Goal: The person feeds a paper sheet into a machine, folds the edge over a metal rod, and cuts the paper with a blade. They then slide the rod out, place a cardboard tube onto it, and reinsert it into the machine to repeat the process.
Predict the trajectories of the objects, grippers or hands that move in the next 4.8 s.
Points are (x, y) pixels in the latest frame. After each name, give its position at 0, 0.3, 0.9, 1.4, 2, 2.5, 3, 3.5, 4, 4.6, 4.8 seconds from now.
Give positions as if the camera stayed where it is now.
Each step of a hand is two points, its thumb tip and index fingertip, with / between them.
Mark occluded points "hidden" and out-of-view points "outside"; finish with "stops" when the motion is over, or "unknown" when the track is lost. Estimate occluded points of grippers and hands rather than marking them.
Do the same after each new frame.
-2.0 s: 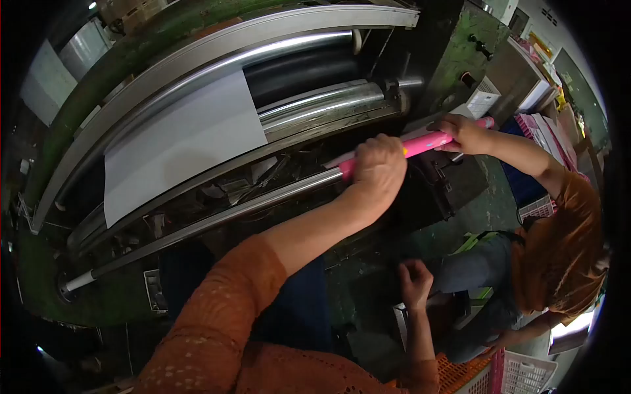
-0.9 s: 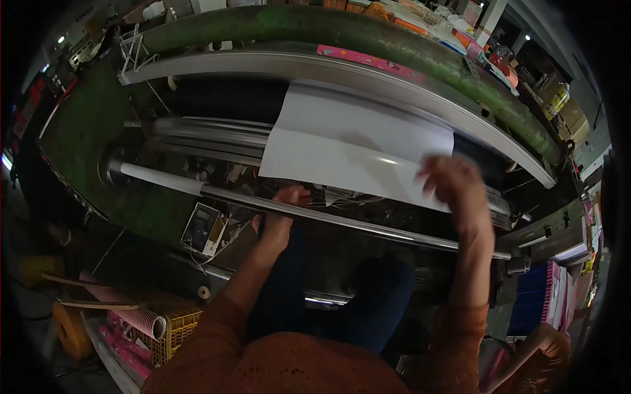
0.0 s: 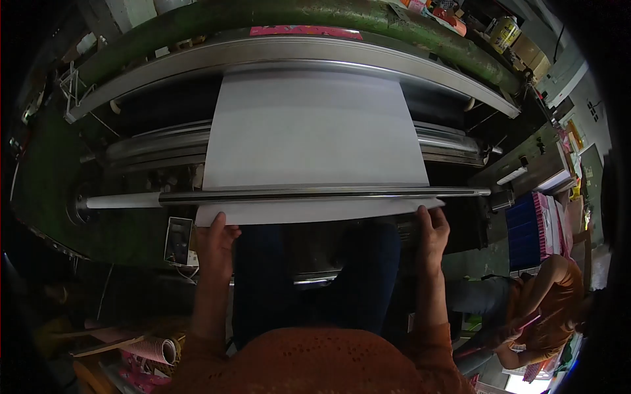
small metal cutting blade: (398, 13) (398, 13) (398, 13) (398, 13) (398, 13) (398, 13) (398, 13) (397, 16) (304, 240) (330, 256) (333, 257)
white-backed wrapping paper sheet: (314, 138) (312, 132) (313, 130) (312, 134) (321, 134) (321, 134) (315, 124) stops
pink wrapping paper roll: hidden hidden hidden (317, 197) (331, 197) (336, 198) (321, 193) stops
left hand: (218, 213)/(224, 212) (217, 209)/(215, 198) (304, 202)/(300, 182) (309, 183)/(295, 184) (301, 176)/(288, 151) (325, 209)/(321, 180) (296, 243)/(293, 226) (283, 243)/(277, 234) (300, 240)/(303, 236) (291, 248)/(287, 243) (291, 248)/(286, 244)
right hand: (418, 209)/(424, 200) (416, 180)/(418, 176) (348, 192)/(357, 181) (347, 182)/(359, 179) (349, 132)/(356, 121) (362, 144)/(372, 123) (379, 120)/(385, 108) (393, 14)/(396, 25) (305, 252)/(307, 250) (336, 260)/(338, 257) (336, 262)/(337, 260)

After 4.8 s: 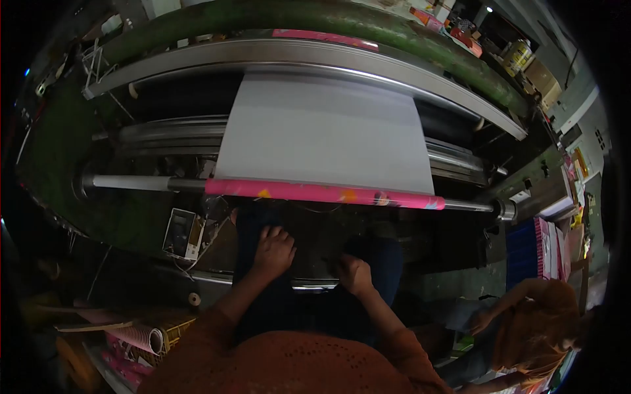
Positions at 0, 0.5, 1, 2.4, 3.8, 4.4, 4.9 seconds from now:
small metal cutting blade: (333, 262) (234, 139) hidden hidden hidden hidden hidden
pink wrapping paper roll: (327, 194) (327, 194) (321, 207) (497, 214) hidden hidden hidden
left hand: (293, 250)/(289, 245) (297, 236)/(294, 224) (281, 206)/(267, 189) (496, 210)/(494, 209) (240, 199)/(242, 192) (231, 193)/(240, 191) (314, 202)/(310, 181)
right hand: (336, 268)/(337, 266) (251, 141)/(252, 138) (232, 143)/(231, 140) (419, 301)/(420, 303) (411, 214)/(410, 214) (420, 189)/(424, 184) (367, 191)/(376, 184)

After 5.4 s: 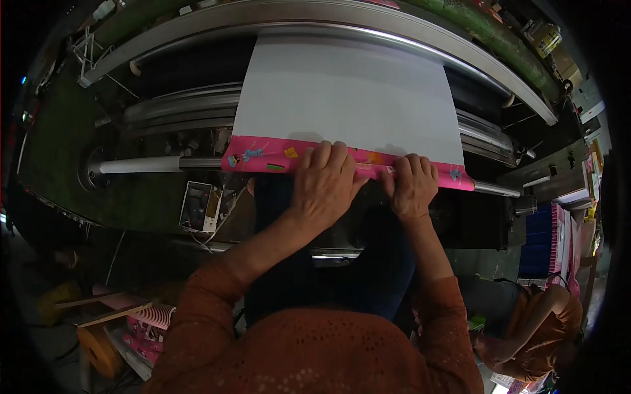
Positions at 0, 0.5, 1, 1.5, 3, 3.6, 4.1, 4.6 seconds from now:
small metal cutting blade: hidden hidden hidden hidden (375, 229) (358, 224) (342, 220) (232, 110)
pink wrapping paper roll: (353, 167) (350, 177) (356, 180) (358, 179) (354, 167) (354, 167) (354, 167) (315, 166)
left hand: (358, 177)/(347, 166) (359, 154)/(344, 159) (351, 146)/(341, 117) (368, 189)/(364, 150) unknown
right hand: (381, 169)/(397, 164) (375, 163)/(393, 163) (384, 128)/(392, 109) (393, 136)/(409, 111) (367, 224)/(368, 219) (372, 235)/(374, 230) (364, 227)/(363, 222) (256, 110)/(256, 109)

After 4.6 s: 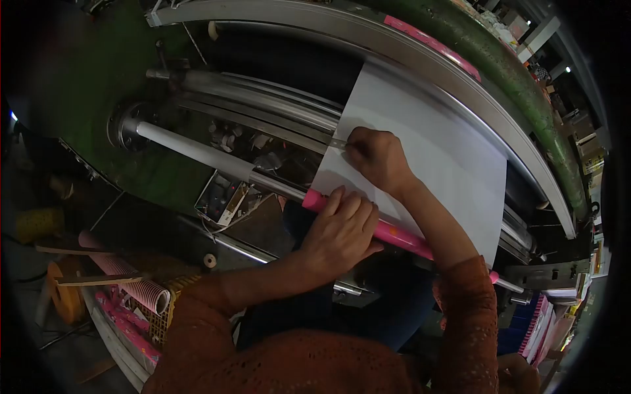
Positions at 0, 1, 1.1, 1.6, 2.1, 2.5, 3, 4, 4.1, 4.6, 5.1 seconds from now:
small metal cutting blade: (338, 144) (545, 261) (528, 285) (547, 255) (564, 214) (562, 119) stops
white-backed wrapping paper sheet: (424, 158) (424, 158) (424, 158) (424, 158) (424, 158) (424, 158) (423, 167) (427, 160) (429, 162) (427, 162) (435, 178)
pink wrapping paper roll: (401, 238) (465, 265) (503, 282) (544, 306) (530, 375) hidden hidden hidden hidden hidden hidden
pink wrapping paper roll: hidden hidden hidden hidden hidden hidden hidden hidden (407, 233) (405, 237) (418, 248)
left hand: (377, 241)/(375, 208) (378, 240)/(393, 225) (436, 263)/(448, 251) (525, 291)/(528, 284) (410, 268)/(409, 265) (362, 196)/(365, 189) (339, 220)/(342, 222) (414, 247)/(417, 228) (414, 248)/(416, 231) (425, 236)/(411, 229) (445, 249)/(448, 226)
right hand: (353, 149)/(352, 147) (537, 265)/(541, 265) (516, 290)/(521, 290) (439, 343)/(438, 344) (555, 216)/(552, 217) (460, 257)/(447, 259) (470, 272)/(469, 277) (473, 246)/(479, 242) (452, 253)/(459, 249) (445, 239)/(453, 247) (457, 214)/(471, 200)

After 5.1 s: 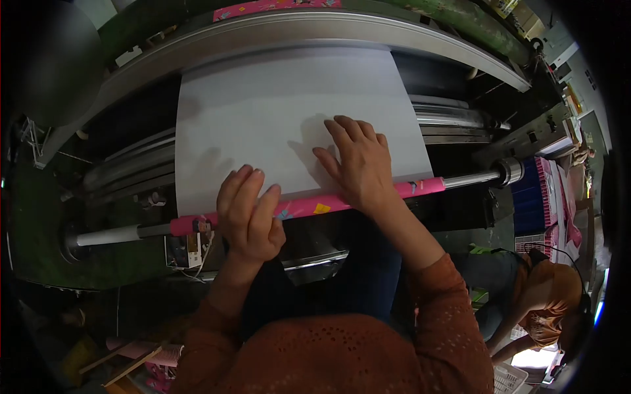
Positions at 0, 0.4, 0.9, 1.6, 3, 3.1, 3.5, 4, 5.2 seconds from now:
small metal cutting blade: outside outside outside (302, 52) (319, 227) (266, 189) (186, 163) hidden hidden
white-backed wrapping paper sheet: (296, 126) (298, 122) (295, 118) (293, 107) stops
pink wrapping paper roll: (311, 207) (313, 202) (311, 199) (302, 194) (302, 194) (302, 194) (264, 216) (279, 211) (524, 174)
left hand: (286, 210)/(272, 185) (268, 170)/(251, 133) (301, 250)/(298, 233) (275, 252)/(264, 242) (282, 248)/(275, 240) (285, 253)/(280, 244) (245, 240)/(222, 214) (248, 233)/(231, 213) (505, 176)/(507, 162)
right hand: (321, 150)/(331, 125) (339, 198)/(350, 166) (352, 180)/(365, 154) (321, 67)/(320, 70) (334, 230)/(337, 226) (275, 196)/(278, 190) (190, 164)/(189, 159) (206, 161)/(202, 158) (436, 265)/(437, 266)

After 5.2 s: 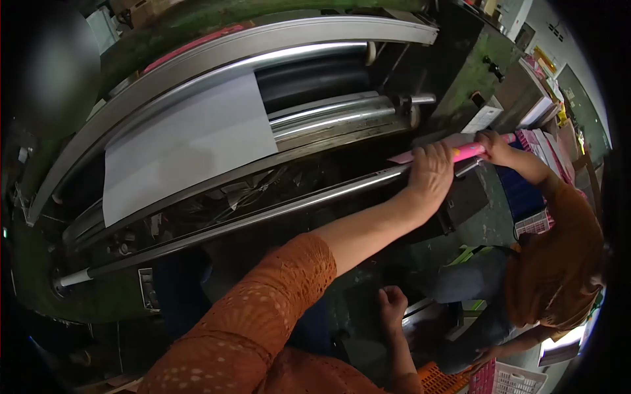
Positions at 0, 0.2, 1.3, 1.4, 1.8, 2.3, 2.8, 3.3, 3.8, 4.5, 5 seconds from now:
small metal cutting blade: hidden hidden outside outside hidden hidden hidden hidden hidden hidden (182, 14)
white-backed wrapping paper sheet: (185, 146) (185, 146) (191, 161) (187, 168) (165, 181) (171, 167) (167, 172) (167, 175) (169, 182) (157, 175) (138, 187)
pink wrapping paper roll: (461, 152) (510, 199) hidden hidden hidden hidden hidden hidden hidden hidden hidden
left hand: (440, 164)/(439, 144) (394, 236)/(406, 214) (138, 261)/(143, 257) (131, 266)/(139, 264) (109, 277)/(120, 275) (160, 261)/(144, 246) (166, 253)/(151, 244) (152, 233)/(146, 241) (173, 231)/(156, 202) (121, 202)/(104, 177) (196, 304)/(191, 297)
right hand: (380, 291)/(381, 293) (401, 253)/(401, 257) (277, 215)/(278, 216) (276, 220)/(278, 225) (248, 261)/(237, 252) (235, 192)/(234, 185) (180, 238)/(186, 228) (183, 218)/(193, 224) (175, 171)/(169, 150) (173, 245)/(169, 211) (138, 30)/(167, 27)

